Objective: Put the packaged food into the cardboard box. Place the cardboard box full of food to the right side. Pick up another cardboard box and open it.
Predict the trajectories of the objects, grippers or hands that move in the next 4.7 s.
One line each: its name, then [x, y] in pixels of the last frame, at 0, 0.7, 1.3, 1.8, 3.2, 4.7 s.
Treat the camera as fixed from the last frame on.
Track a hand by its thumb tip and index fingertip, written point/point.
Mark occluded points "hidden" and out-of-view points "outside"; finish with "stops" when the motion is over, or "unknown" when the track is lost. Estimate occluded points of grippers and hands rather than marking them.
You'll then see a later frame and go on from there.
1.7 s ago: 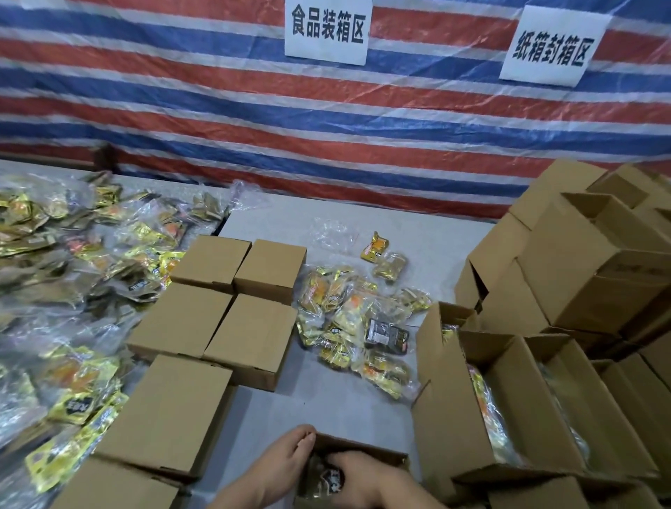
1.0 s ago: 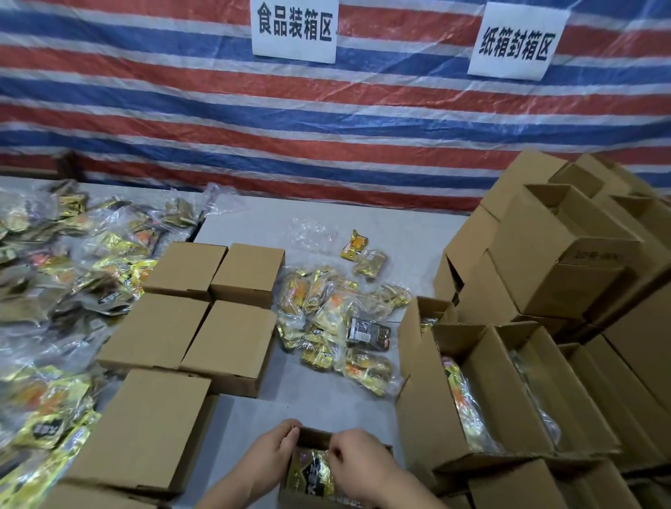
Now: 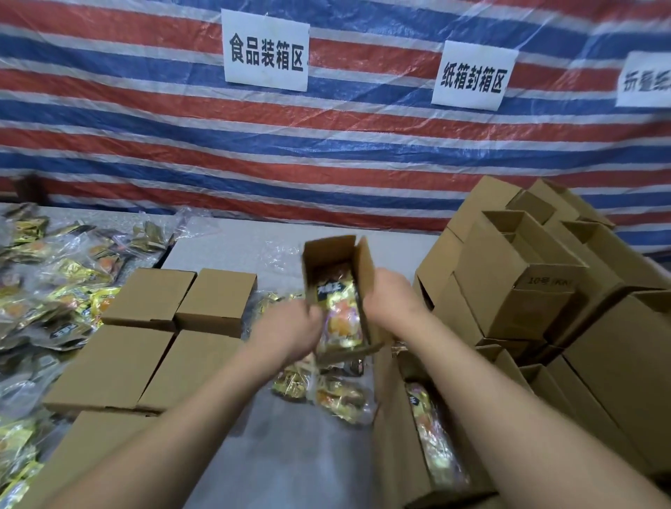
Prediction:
small brown cardboard box: [341, 299] [423, 307] [422, 310] [414, 313] stops
small brown cardboard box: [191, 369] [191, 369] [191, 369] [191, 369] [279, 430] [302, 498]
clear bag of gold snack packets: [340, 312] [417, 314] [426, 317] stops
left hand: [315, 302]/[309, 326] [401, 297]/[387, 308] [418, 297]/[396, 322] [322, 323]/[318, 332] [251, 373]/[257, 380] [335, 418]/[335, 399]
right hand: [372, 294]/[370, 292] [441, 306]/[439, 302] [448, 309]/[447, 301] [382, 255]/[386, 262] [300, 383]/[288, 376] [349, 388]/[343, 399]

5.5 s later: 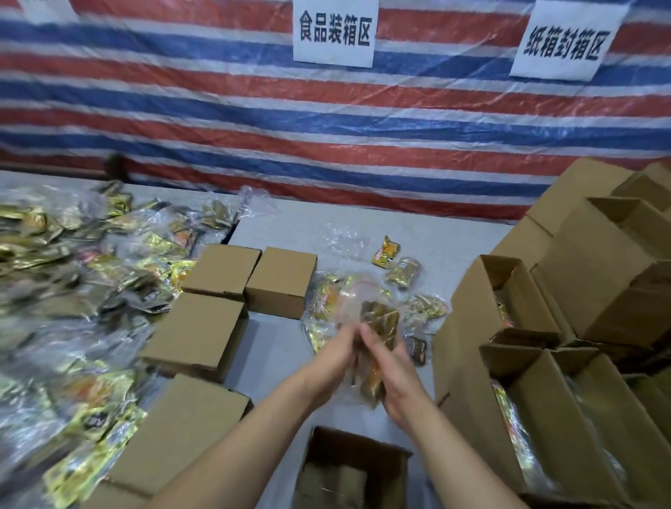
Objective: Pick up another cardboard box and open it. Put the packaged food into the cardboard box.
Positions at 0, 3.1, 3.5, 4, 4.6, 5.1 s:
small brown cardboard box: [352, 472] [373, 463] [373, 464] [367, 459] [374, 441] [374, 441]
clear bag of gold snack packets: [375, 346] [343, 479] [351, 469] [361, 464] [364, 455] [364, 455]
left hand: [360, 322]/[389, 331] [318, 435]/[317, 441] [323, 433]/[321, 440] [343, 407]/[329, 419] [391, 355]/[399, 347] [395, 358]/[395, 344]
right hand: [358, 331]/[366, 316] [362, 475]/[360, 463] [384, 486]/[383, 470] [376, 439]/[387, 444] [411, 393]/[409, 382] [414, 375]/[412, 369]

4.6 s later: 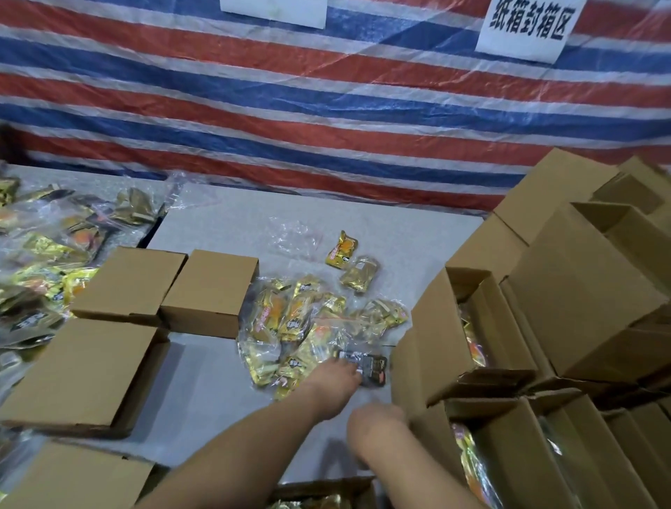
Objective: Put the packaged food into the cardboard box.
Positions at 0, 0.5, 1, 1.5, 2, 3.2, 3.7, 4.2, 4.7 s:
small brown cardboard box: [323, 495] [323, 495] [323, 495] [323, 495] outside outside outside outside [336, 438]
clear bag of black snack packets: [363, 367] [369, 383] [355, 311] [343, 407] outside outside outside outside [319, 399]
left hand: [343, 383]/[352, 372] [349, 380]/[349, 360] [346, 335]/[331, 299] [319, 370]/[327, 340] outside/[273, 490] [274, 508]/[280, 482] [277, 482]/[268, 444] outside [282, 353]/[256, 355]
right hand: [364, 442]/[362, 422] [367, 420]/[365, 407] [328, 303]/[352, 310] [335, 358]/[308, 354] outside outside outside [346, 503]/[334, 474] [385, 368]/[386, 381]

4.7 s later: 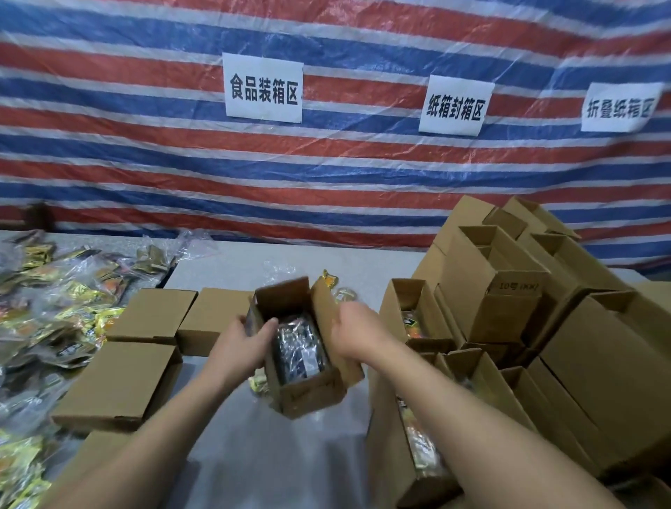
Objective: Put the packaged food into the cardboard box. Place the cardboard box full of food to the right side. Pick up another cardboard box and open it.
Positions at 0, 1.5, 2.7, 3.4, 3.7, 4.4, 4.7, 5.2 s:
small brown cardboard box: [304, 346] [439, 277] [426, 277] stops
small brown cardboard box: [89, 457] hidden [104, 504] [256, 467] [285, 498] [292, 505] stops
clear bag of black snack packets: [299, 348] [431, 262] hidden hidden hidden hidden hidden hidden
clear bag of gold snack packets: [314, 365] [314, 365] [314, 365] [314, 365] [314, 365] [315, 358] [324, 365] [294, 319]
left hand: [275, 318]/[259, 327] [419, 233]/[407, 258] [166, 460]/[133, 439] [226, 430]/[230, 425] [261, 443]/[258, 443] [316, 362]/[309, 354] [323, 369]/[313, 354] [296, 302]/[299, 308]
right hand: [338, 326]/[338, 332] [463, 245]/[463, 245] [266, 366]/[275, 369] [260, 419]/[259, 398] [312, 446]/[310, 450] [321, 334]/[326, 339] [326, 315]/[332, 320] [302, 290]/[317, 310]

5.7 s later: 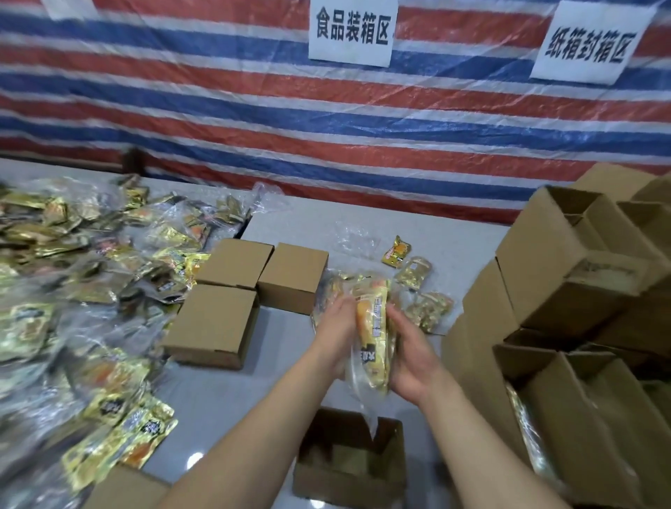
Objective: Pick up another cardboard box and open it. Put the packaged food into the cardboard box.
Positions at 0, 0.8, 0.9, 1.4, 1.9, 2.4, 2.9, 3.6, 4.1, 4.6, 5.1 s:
small brown cardboard box: [351, 460] [351, 462] [352, 460] [352, 459] [361, 448] [361, 448] [361, 448] [361, 448] [361, 448] [360, 475] [361, 473]
clear bag of gold snack packets: [372, 336] [329, 449] [327, 447] [333, 457] [349, 464] [349, 464] [349, 464] [349, 464] [349, 464] hidden hidden
clear bag of gold snack packets: [357, 350] [357, 350] [357, 350] [357, 350] [357, 350] [369, 339] [365, 357] [399, 320] [397, 365] [340, 457] [344, 469]
left hand: [357, 296]/[374, 300] [308, 413]/[316, 414] [310, 415]/[317, 415] [315, 416]/[318, 415] [322, 400]/[321, 406] [376, 348]/[365, 324] [375, 373]/[365, 353] [394, 321]/[392, 301] [335, 397]/[328, 376] [323, 418]/[327, 427] [326, 418]/[329, 426]
right hand: [379, 304]/[353, 306] [347, 466]/[336, 458] [340, 464]/[329, 453] [329, 459]/[338, 466] [351, 394]/[351, 413] [396, 345]/[407, 346] [394, 340]/[405, 343] [397, 294]/[367, 308] [374, 358]/[376, 342] [352, 473]/[354, 469] [342, 464]/[344, 462]

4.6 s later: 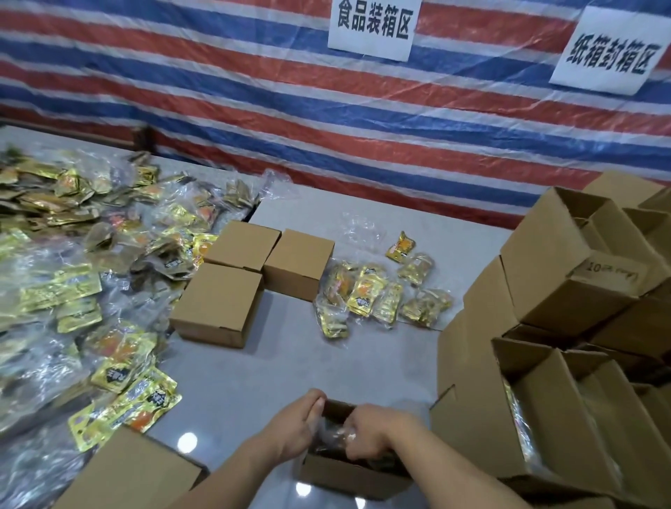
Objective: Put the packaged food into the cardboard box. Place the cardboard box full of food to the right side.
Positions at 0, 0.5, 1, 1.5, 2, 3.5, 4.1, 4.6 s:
small brown cardboard box: [356, 453] [357, 452] [355, 452] [360, 450] [358, 436] outside outside outside
clear bag of gold snack packets: [338, 438] [341, 449] [341, 448] [349, 441] [354, 439] outside outside outside
left hand: [323, 400]/[326, 408] [326, 399]/[328, 408] [324, 400]/[327, 406] [328, 393]/[332, 391] [339, 405]/[330, 426] outside/[670, 355] outside outside/[652, 322]
right hand: [348, 452]/[350, 450] [339, 443]/[340, 442] [345, 428]/[349, 448] [374, 423]/[374, 395] [384, 449]/[384, 425] outside outside outside

